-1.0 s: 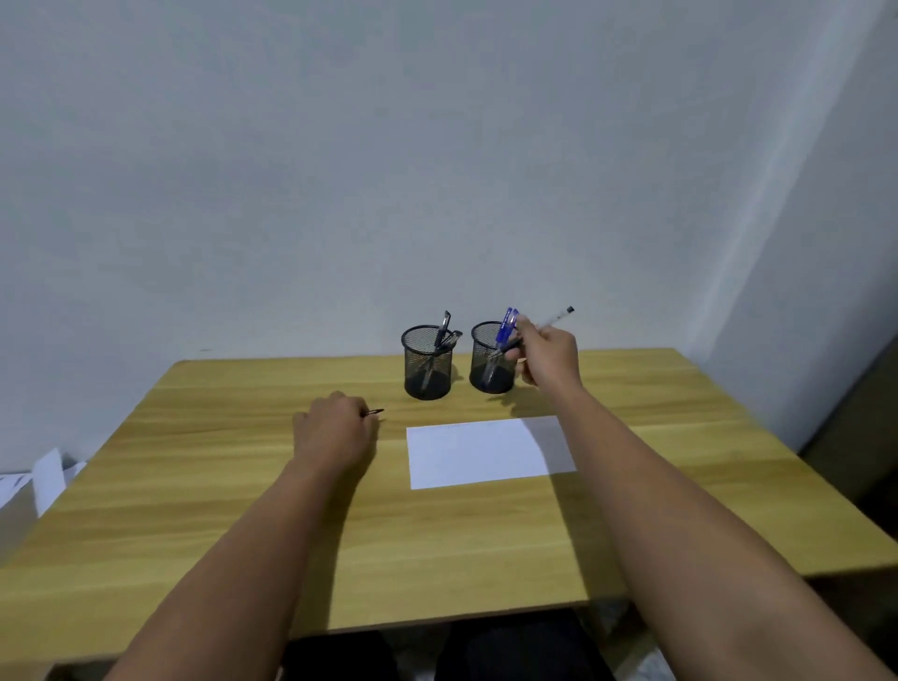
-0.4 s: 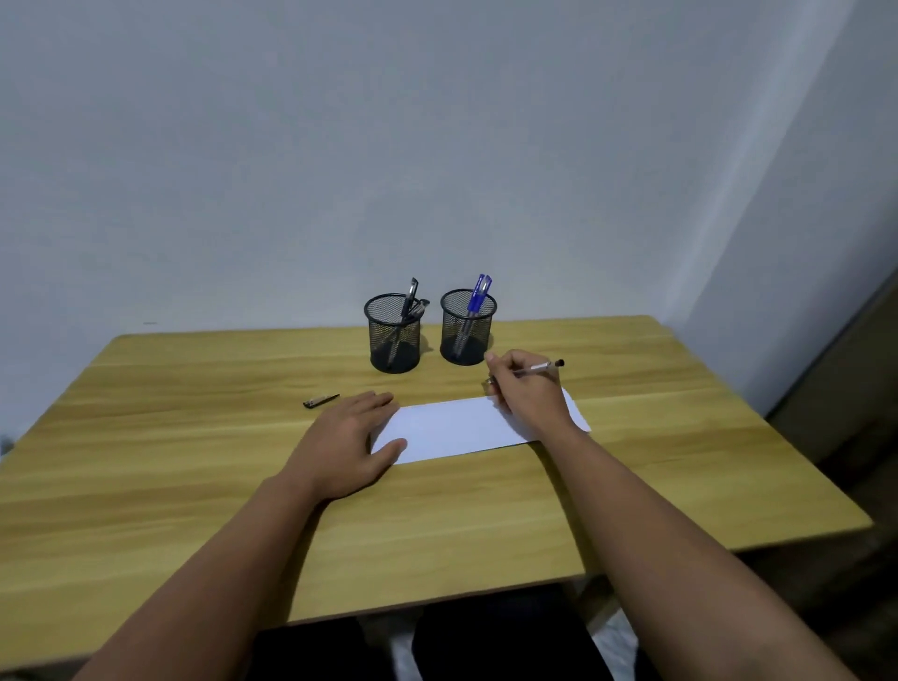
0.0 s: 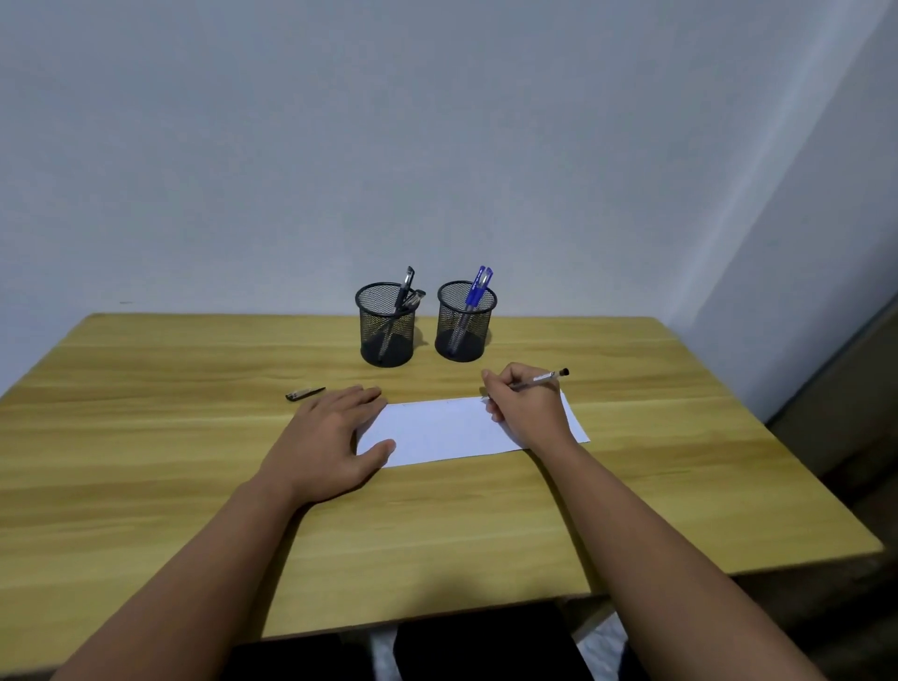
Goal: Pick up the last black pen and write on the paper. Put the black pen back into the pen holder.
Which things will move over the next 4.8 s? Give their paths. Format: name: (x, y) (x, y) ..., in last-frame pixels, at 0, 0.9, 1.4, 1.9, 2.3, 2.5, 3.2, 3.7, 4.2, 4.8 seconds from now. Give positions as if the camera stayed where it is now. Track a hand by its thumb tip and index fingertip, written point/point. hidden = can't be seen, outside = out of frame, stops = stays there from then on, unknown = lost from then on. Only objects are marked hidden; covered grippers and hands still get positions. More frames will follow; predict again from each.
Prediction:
black pen with clear barrel: (528, 385) (514, 381) (515, 383) (519, 379) (521, 378) (518, 380) (544, 368) (503, 347) (460, 352) (421, 373)
black pen cap: (305, 395) (305, 395) (305, 395) (305, 395) (305, 395) (305, 395) (305, 395) (305, 395) (312, 394) (365, 372)
left hand: (389, 439)/(386, 396) (383, 434)/(383, 397) (383, 434)/(382, 400) (384, 433)/(383, 400) (384, 434)/(383, 400) (383, 435)/(383, 400) (384, 435)/(381, 400) (366, 408)/(363, 379) (304, 392)/(303, 392) (350, 378)/(356, 376)
right hand: (486, 377)/(501, 405) (475, 377)/(487, 401) (478, 376)/(490, 404) (487, 377)/(501, 404) (490, 374)/(511, 400) (490, 378)/(512, 401) (505, 359)/(518, 383) (485, 330)/(473, 341) (467, 352)/(462, 351) (430, 382)/(425, 376)

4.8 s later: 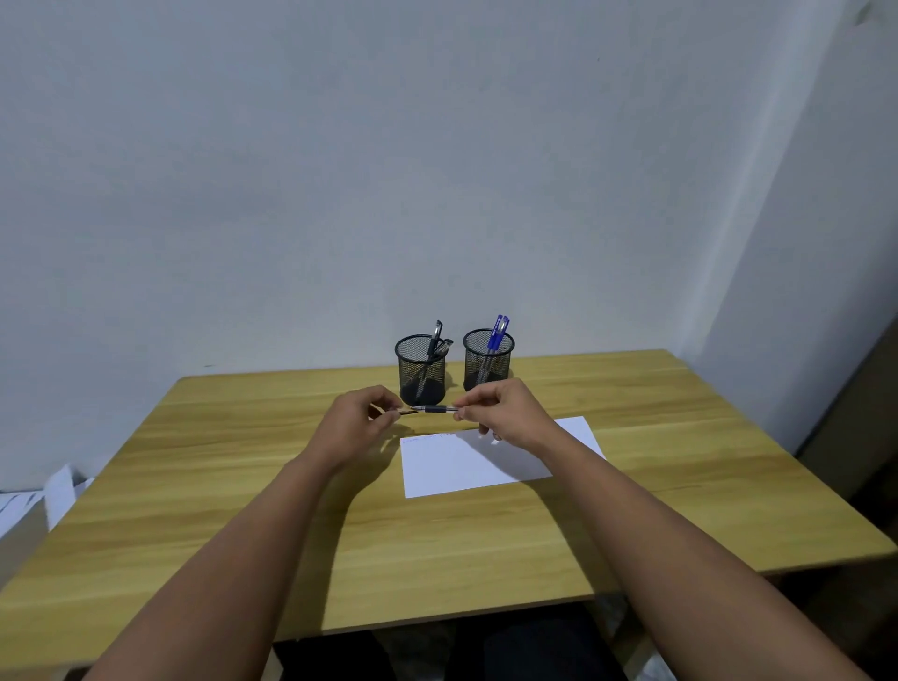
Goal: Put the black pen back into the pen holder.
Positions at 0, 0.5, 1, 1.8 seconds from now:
black pen with clear barrel: (453, 409) (446, 394) (451, 382) (423, 350)
black pen cap: (406, 411) (418, 378) hidden hidden
left hand: (395, 416)/(400, 414) (411, 378)/(416, 373) (425, 337)/(428, 324) (436, 380)/(407, 341)
right hand: (462, 416)/(456, 411) (458, 404)/(452, 403) (447, 382)/(449, 386) (419, 329)/(423, 327)

